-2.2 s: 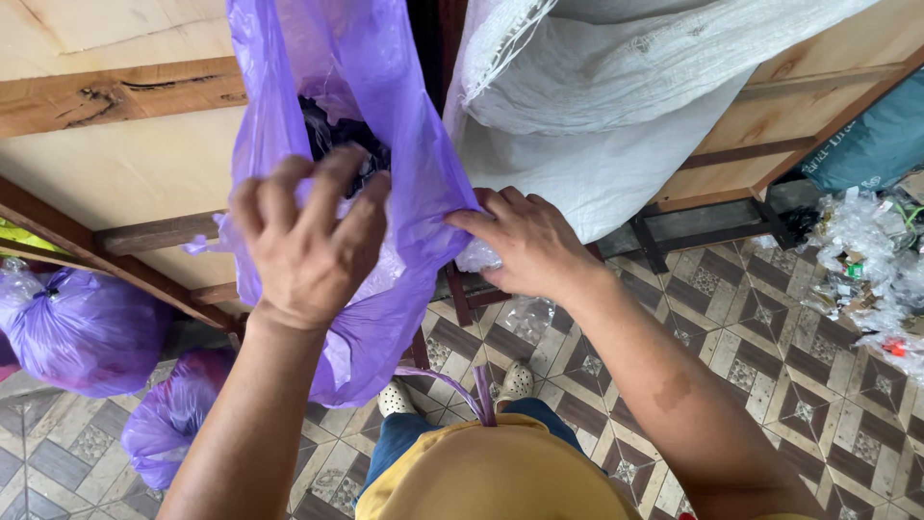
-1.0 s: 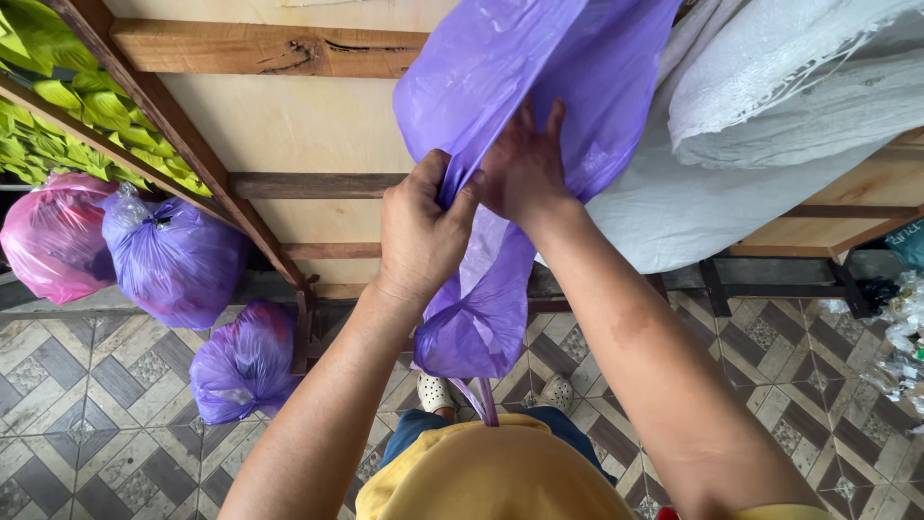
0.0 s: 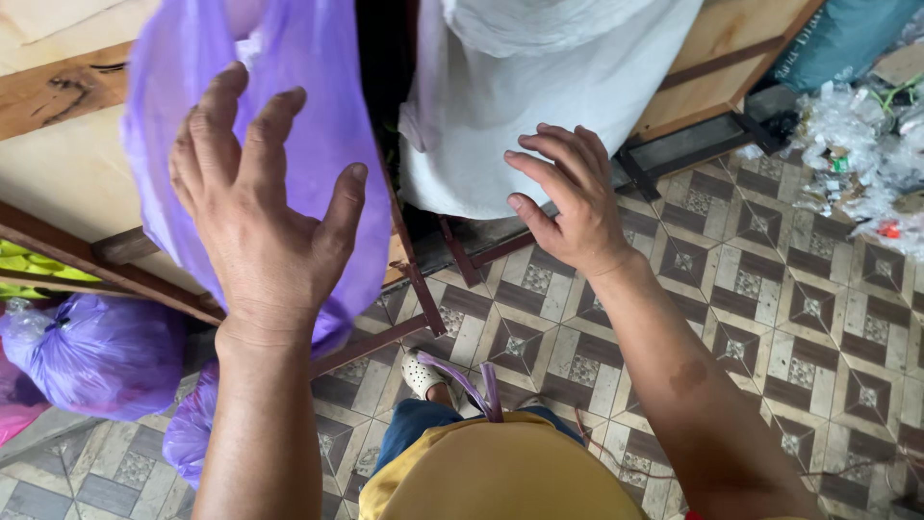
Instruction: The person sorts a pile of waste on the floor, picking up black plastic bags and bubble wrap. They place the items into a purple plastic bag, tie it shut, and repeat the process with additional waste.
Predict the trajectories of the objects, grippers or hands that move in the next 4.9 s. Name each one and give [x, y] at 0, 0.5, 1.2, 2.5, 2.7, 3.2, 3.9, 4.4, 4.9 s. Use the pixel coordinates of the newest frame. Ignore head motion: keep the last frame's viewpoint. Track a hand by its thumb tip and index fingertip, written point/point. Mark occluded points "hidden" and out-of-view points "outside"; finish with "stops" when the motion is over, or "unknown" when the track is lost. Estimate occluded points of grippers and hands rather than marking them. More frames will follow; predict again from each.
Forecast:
left hand: [349, 178]/[291, 103] [618, 200]/[621, 141] [843, 186]/[866, 171] outside outside outside outside outside outside
right hand: [505, 197]/[511, 157] [780, 239]/[860, 199] outside outside outside outside outside outside outside

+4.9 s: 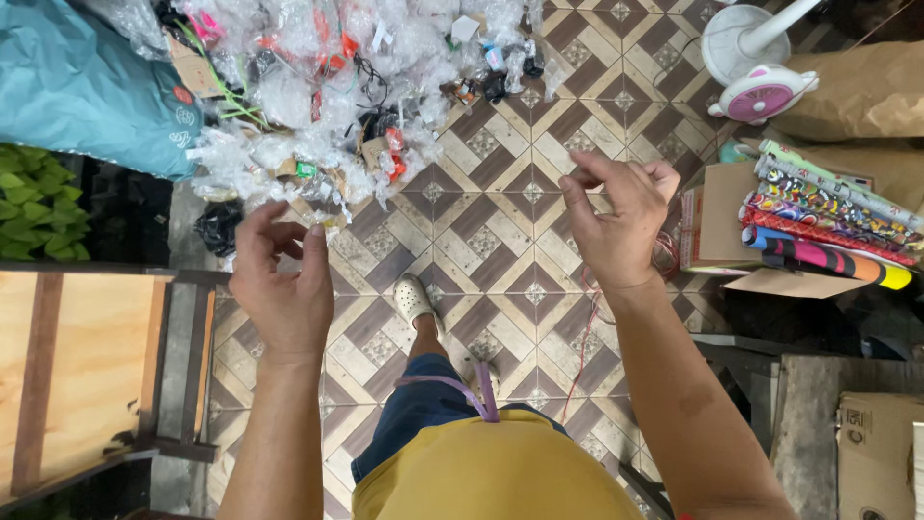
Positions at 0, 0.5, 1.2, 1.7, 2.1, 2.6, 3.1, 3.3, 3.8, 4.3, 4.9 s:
crumpled sheet of clear bubble wrap: hidden hidden [384, 60] [384, 60] [384, 60] [384, 60] [384, 60] [384, 60] [368, 115] [230, 129] [295, 141]
left hand: [317, 229]/[286, 210] [298, 208]/[287, 208] [284, 241]/[250, 226] [292, 252]/[283, 250] [269, 251]/[261, 257] [273, 244]/[264, 248] [277, 224]/[268, 226] [288, 217]/[281, 220] [362, 196]/[248, 136] [373, 134]/[288, 73] [463, 228]/[270, 94]
right hand: [563, 179]/[574, 162] [550, 178]/[563, 158] [537, 127]/[545, 100] [517, 99]/[524, 82] [499, 113]/[502, 95] [481, 144]/[485, 114] [466, 105]/[461, 97] [468, 99]/[466, 86] [480, 103]/[477, 99] [417, 112]/[381, 58] [421, 119]/[412, 56]

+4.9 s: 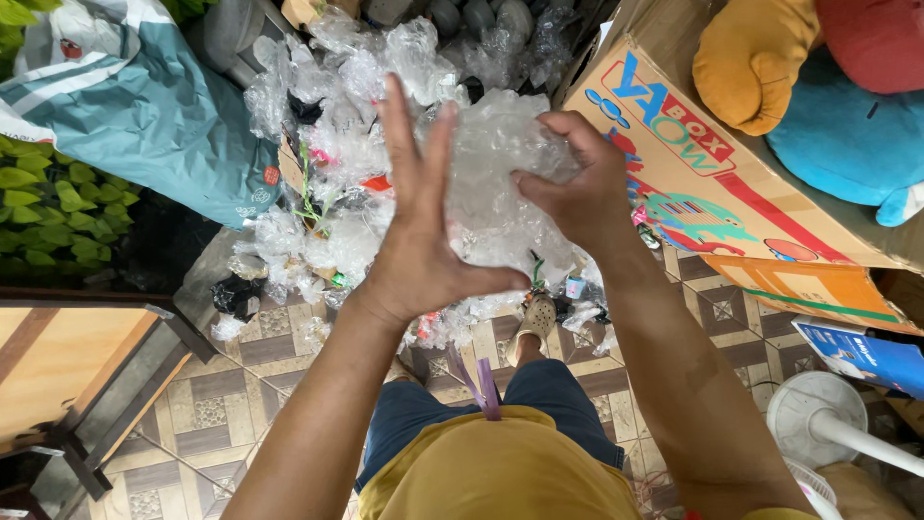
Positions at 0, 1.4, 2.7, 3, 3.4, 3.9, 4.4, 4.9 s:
crumpled sheet of clear bubble wrap: [498, 173] [253, 249] [432, 279] [417, 254] [291, 229] [288, 251] [252, 292] [248, 341]
small gold and clear wrapper: hidden hidden [513, 205] [492, 196] [552, 148] [525, 139] [513, 143] [486, 151]
left hand: [521, 285]/[443, 119] [345, 271]/[293, 224] [451, 277]/[431, 203] [457, 262]/[421, 188] [361, 245]/[187, 197] [342, 270]/[228, 202] [320, 282]/[147, 254] [329, 320]/[185, 291]
right hand: [517, 182]/[535, 134] [507, 244]/[492, 238] [521, 207]/[498, 193] [475, 192]/[480, 182] [542, 151]/[539, 77] [521, 130]/[500, 70] [502, 144]/[503, 75] [470, 145]/[449, 83]

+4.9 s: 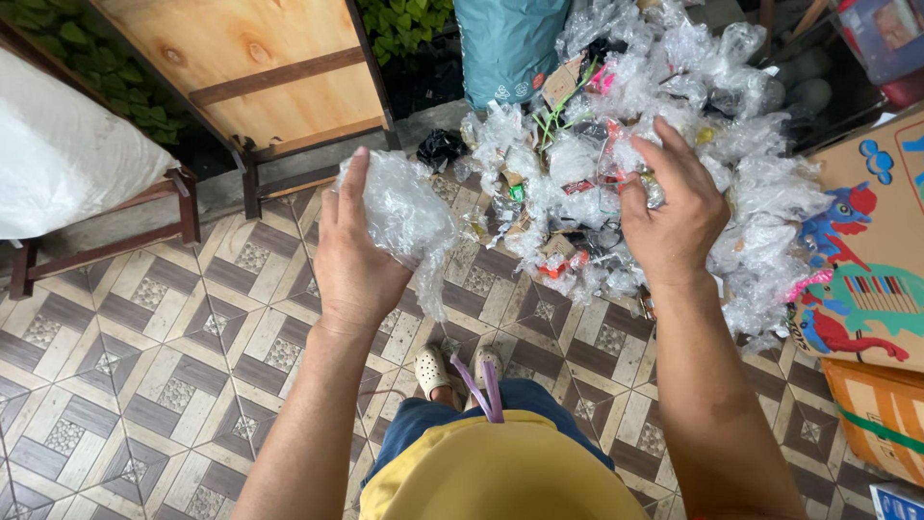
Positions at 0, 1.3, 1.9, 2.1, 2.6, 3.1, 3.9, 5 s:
crumpled sheet of clear bubble wrap: [404, 214] [379, 218] [369, 227] [379, 233] [365, 231] [372, 232] [333, 244] outside
small gold and clear wrapper: [648, 189] [646, 183] [632, 178] [632, 176] [628, 185] [609, 198] [584, 184] [256, 228]
left hand: [431, 243]/[355, 151] [410, 251]/[320, 156] [411, 238]/[277, 162] [409, 247]/[315, 167] [406, 245]/[260, 165] [399, 250]/[286, 164] [375, 255]/[216, 180] [59, 330]/outside
right hand: [635, 176]/[661, 114] [627, 176]/[664, 120] [616, 172]/[644, 109] [614, 163]/[620, 116] [607, 176]/[637, 116] [585, 187]/[604, 131] [558, 172]/[598, 108] [253, 212]/[197, 161]

